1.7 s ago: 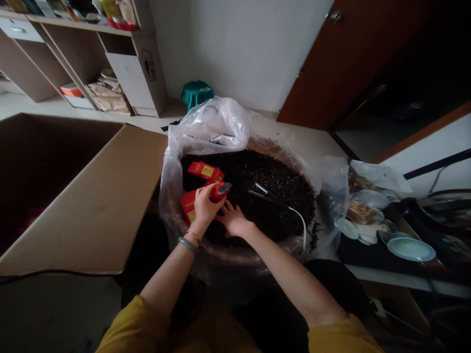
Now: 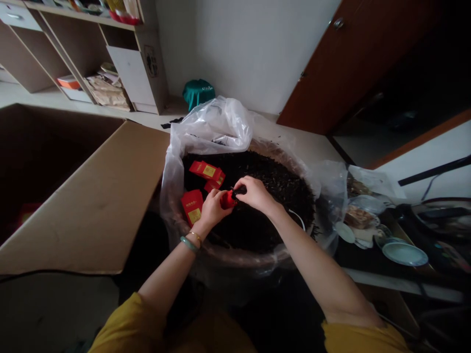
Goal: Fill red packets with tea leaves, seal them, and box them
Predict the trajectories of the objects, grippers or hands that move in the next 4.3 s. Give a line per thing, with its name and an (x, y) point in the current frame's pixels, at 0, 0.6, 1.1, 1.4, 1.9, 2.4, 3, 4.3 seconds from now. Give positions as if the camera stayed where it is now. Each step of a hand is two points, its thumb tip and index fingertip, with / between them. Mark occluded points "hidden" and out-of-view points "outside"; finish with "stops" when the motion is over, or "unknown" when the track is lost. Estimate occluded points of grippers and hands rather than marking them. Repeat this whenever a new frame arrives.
right hand: (238, 194)/(234, 189) (236, 196)/(228, 189) (234, 197)/(223, 182) (233, 195)/(229, 187) (239, 187)/(240, 193) (230, 203)/(230, 205) (239, 221)/(231, 218) (235, 206)/(231, 199)

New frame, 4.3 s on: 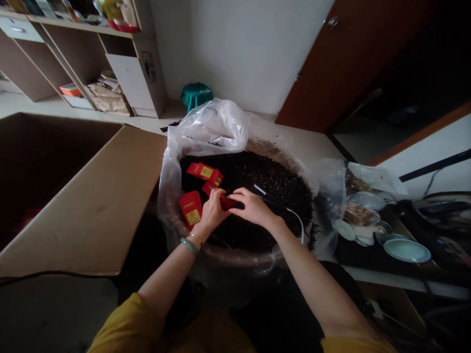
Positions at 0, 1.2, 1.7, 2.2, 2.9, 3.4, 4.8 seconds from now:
red tea packet with gold label: (227, 203) (240, 212) (233, 210) (237, 210) (238, 211) (237, 213) (235, 217)
left hand: (230, 208)/(225, 192) (236, 206)/(232, 206) (237, 202)/(231, 203) (238, 204)/(232, 204) (243, 202)/(238, 202) (241, 201)/(236, 202) (243, 204)/(239, 206)
right hand: (232, 207)/(229, 199) (242, 197)/(243, 201) (237, 207)/(242, 209) (244, 204)/(244, 205) (245, 205)/(248, 210) (243, 203)/(242, 200) (241, 202)/(240, 203)

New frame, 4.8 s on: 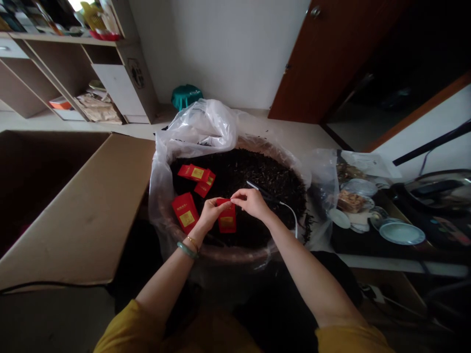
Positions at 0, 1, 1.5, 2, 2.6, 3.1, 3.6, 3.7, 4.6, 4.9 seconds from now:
red tea packet with gold label: (227, 216) (225, 214) (225, 217) (224, 218) (226, 218) (228, 215) (230, 214) (230, 208) (195, 189) (195, 189)
black handheld heat sealer with white cord: (262, 193) (257, 193) (236, 201) (234, 200) (236, 199) (256, 191) hidden hidden hidden hidden
left hand: (232, 202)/(230, 204) (236, 207)/(235, 206) (236, 209)/(235, 206) (237, 209)/(235, 208) (234, 204)/(232, 206) (229, 200)/(228, 199) (228, 196)/(234, 197) (232, 199)/(234, 200) (188, 211)/(184, 207) (186, 209)/(185, 206)
right hand: (231, 200)/(230, 201) (254, 197)/(255, 185) (236, 210)/(232, 195) (234, 206)/(231, 198) (236, 205)/(233, 197) (254, 196)/(254, 185) (234, 199)/(235, 202) (235, 194)/(237, 196) (236, 197)/(232, 193) (235, 197)/(231, 194)

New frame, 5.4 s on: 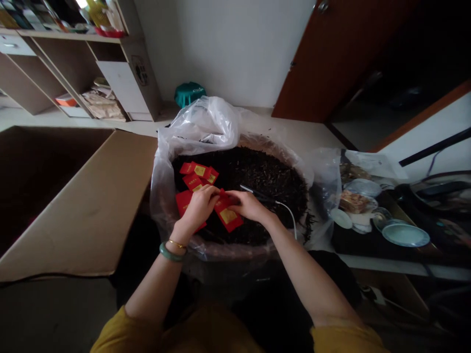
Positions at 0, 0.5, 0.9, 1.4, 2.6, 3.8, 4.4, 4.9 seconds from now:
red tea packet with gold label: (228, 212) (234, 219) (221, 225) (230, 198) (233, 198) (228, 206) (225, 202) (220, 197)
left hand: (217, 197)/(220, 196) (226, 203)/(229, 204) (229, 200)/(221, 205) (235, 206)/(231, 186) (229, 205)/(229, 191) (230, 211)/(228, 195) (227, 208)/(225, 196) (224, 202)/(217, 191)
right hand: (228, 207)/(221, 194) (226, 205)/(215, 193) (226, 216)/(225, 207) (229, 197)/(230, 204) (228, 198)/(227, 198) (224, 193)/(216, 204) (241, 190)/(235, 199) (250, 225)/(239, 205)

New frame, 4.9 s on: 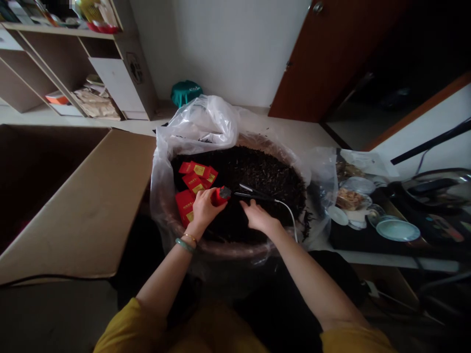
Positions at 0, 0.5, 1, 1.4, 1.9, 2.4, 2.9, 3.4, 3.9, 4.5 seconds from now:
right hand: (250, 224)/(239, 204) (229, 236)/(216, 226) (242, 219)/(233, 220) (243, 201)/(239, 198) (231, 196)/(227, 181) (237, 238)/(221, 218) (241, 209)/(232, 205) (235, 197)/(228, 184) (226, 209)/(224, 198) (231, 204)/(230, 203)

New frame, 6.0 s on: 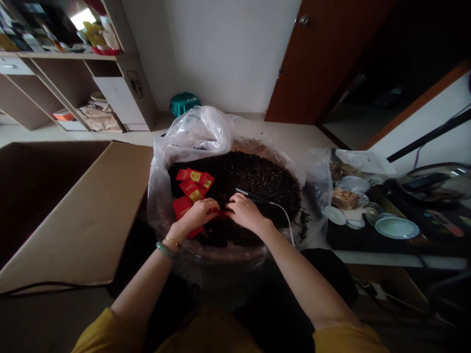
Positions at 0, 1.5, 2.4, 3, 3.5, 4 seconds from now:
red tea packet with gold label: (219, 213) (222, 214) (226, 216) (225, 218) (225, 226) (232, 214)
left hand: (217, 212)/(220, 213) (232, 210)/(228, 205) (236, 218)/(231, 200) (236, 218)/(225, 193) (238, 231)/(231, 198) (231, 225)/(234, 202)
right hand: (226, 212)/(226, 211) (236, 196)/(235, 189) (237, 201)/(230, 203) (236, 208)/(233, 207) (236, 228)/(233, 225) (239, 216)/(230, 213)

